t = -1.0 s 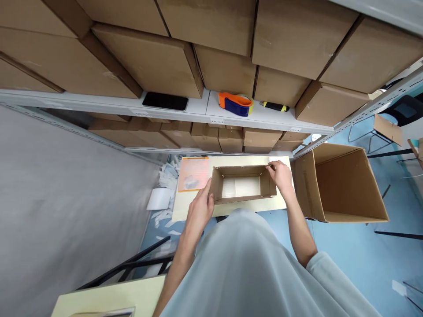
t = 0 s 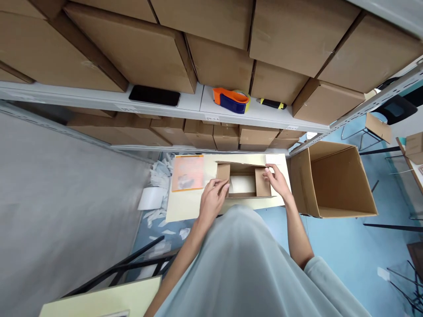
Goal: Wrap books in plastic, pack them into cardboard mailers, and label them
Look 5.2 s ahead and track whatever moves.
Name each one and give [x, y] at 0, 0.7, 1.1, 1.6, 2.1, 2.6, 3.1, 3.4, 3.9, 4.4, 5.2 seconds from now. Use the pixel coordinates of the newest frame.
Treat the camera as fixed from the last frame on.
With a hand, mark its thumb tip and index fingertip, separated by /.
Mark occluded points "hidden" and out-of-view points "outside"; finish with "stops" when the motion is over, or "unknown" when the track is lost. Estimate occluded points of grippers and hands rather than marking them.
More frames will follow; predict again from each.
left hand: [226, 184]/[229, 180] [227, 178]/[219, 170] [226, 177]/[222, 169] [225, 175]/[222, 168] [226, 175]/[222, 168] [227, 176]/[223, 169] [225, 178]/[220, 170] [228, 176]/[224, 169] unknown
right hand: [266, 169]/[264, 166] [266, 175]/[265, 173] [264, 178]/[268, 171] [265, 174]/[263, 169] [265, 175]/[263, 169] [266, 175]/[264, 168] [265, 177]/[266, 170] [267, 176]/[267, 169] [267, 175]/[266, 169] [265, 176]/[269, 171] [234, 106]/[231, 96]

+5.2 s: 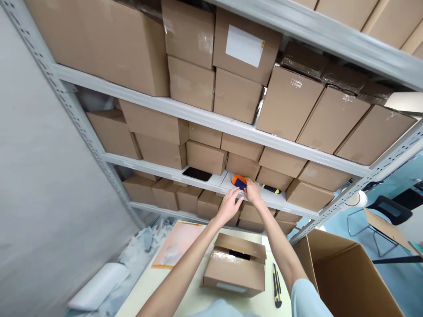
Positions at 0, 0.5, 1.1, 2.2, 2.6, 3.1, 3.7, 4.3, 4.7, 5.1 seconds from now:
orange and blue tape dispenser: [240, 183] [242, 184] [242, 236] [229, 273] [225, 288] [226, 289] [222, 296] [226, 299] [238, 276] [249, 249]
left hand: [241, 197]/[243, 192] [232, 213]/[235, 207] [230, 254]/[230, 252] [210, 273]/[213, 263] [216, 261]/[216, 262] [216, 262]/[218, 269] [211, 268]/[210, 277] [206, 265]/[204, 277] [198, 253]/[197, 260] [198, 249]/[197, 252]
right hand: [246, 189]/[245, 182] [246, 193]/[246, 186] [235, 249]/[237, 244] [217, 283]/[221, 279] [216, 308]/[222, 291] [220, 309]/[227, 303] [216, 313]/[223, 308] [218, 308]/[226, 308] [230, 281]/[238, 288] [240, 254]/[250, 260]

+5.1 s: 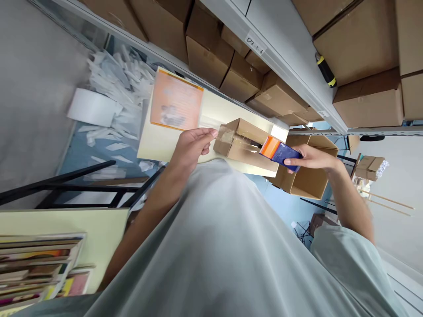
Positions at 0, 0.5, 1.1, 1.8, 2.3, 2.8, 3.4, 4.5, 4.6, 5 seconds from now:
small cardboard box: [247, 144] [247, 144] [247, 145] [249, 145] [246, 145] [244, 147] [246, 146] [243, 148] [243, 148] [268, 151]
orange and blue tape dispenser: [280, 153] [268, 149] [272, 151] [272, 155] [276, 158] [286, 158] [306, 168] [284, 166] [287, 166] [297, 158]
left hand: [218, 136]/[215, 137] [215, 132]/[215, 133] [227, 134]/[223, 136] [237, 136]/[232, 129] [241, 133]/[239, 141] [248, 133]/[237, 142] [246, 131]/[235, 143] [231, 134]/[231, 143] [233, 134]/[231, 142] [261, 141]/[262, 124]
right hand: [285, 167]/[286, 168] [272, 157]/[275, 159] [277, 159]/[275, 162] [275, 165]/[275, 166] [281, 167]/[278, 168] [287, 166]/[283, 167] [312, 176]/[309, 178] [284, 171]/[284, 174] [285, 170]/[285, 171] [296, 163]/[299, 162]

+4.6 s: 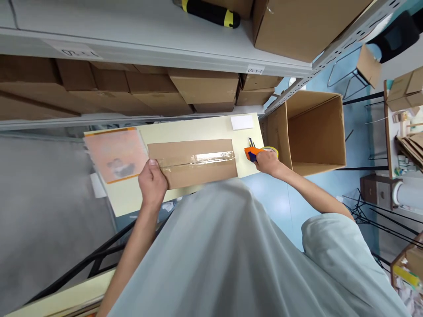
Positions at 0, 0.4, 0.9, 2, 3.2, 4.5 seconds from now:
small cardboard box: [192, 163] [189, 162] [167, 172] [192, 158] [194, 161] [183, 142]
orange and blue tape dispenser: [258, 155] [255, 143] [121, 18] outside stops
left hand: [152, 160]/[164, 168] [159, 160]/[148, 136] [136, 74]/[112, 27] [164, 166]/[147, 156] [174, 161]/[140, 151] [123, 173]/[141, 161]
right hand: [256, 162]/[259, 162] [252, 152]/[261, 146] [115, 32]/[115, 16] [230, 163]/[234, 145] [216, 152]/[235, 134] [236, 157]/[237, 142]

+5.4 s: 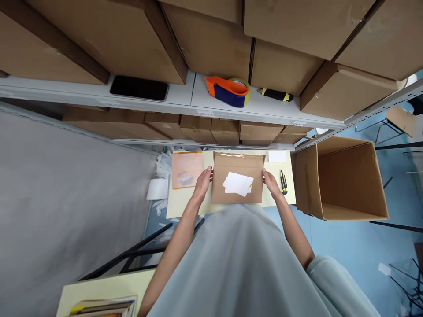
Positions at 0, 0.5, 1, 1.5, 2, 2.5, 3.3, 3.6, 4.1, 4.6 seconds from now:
small cardboard box: [237, 178] [241, 169] [241, 168] [241, 171] [240, 171] [238, 170] [258, 172] stops
plastic-wrapped orange book: [188, 169] [188, 169] [188, 169] [188, 169] [188, 169] [188, 169] [186, 169] [185, 169] [166, 174] [236, 172]
left hand: [210, 165]/[216, 169] [208, 176]/[213, 175] [204, 174]/[204, 175] [209, 184]/[207, 177] [222, 193]/[227, 192] [199, 191]/[200, 181] [175, 180]/[174, 179] [174, 175]/[172, 178] [144, 190]/[152, 188] [218, 182]/[216, 179]
right hand: [264, 168]/[258, 172] [276, 174]/[265, 174] unknown

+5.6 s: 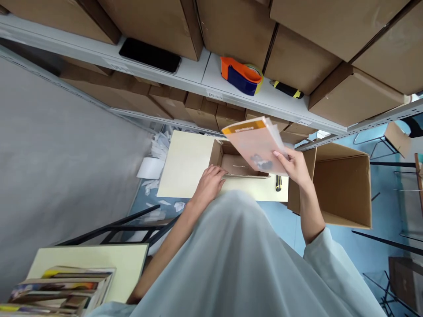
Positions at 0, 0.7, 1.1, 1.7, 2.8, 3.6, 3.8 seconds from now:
plastic-wrapped orange book: [258, 146] [231, 162] [234, 162] [240, 165] [240, 165] hidden hidden
left hand: [224, 179]/[230, 174] [222, 180]/[230, 180] [222, 181]/[230, 181] [225, 180]/[228, 177] [227, 174]/[231, 169] [224, 164]/[223, 160] [222, 161]/[221, 159]
right hand: [275, 153]/[270, 150] [243, 165]/[238, 165] [244, 169]/[240, 170] [263, 162]/[259, 158] [255, 169]/[252, 167] [262, 167]/[262, 164] [263, 165]/[262, 163]

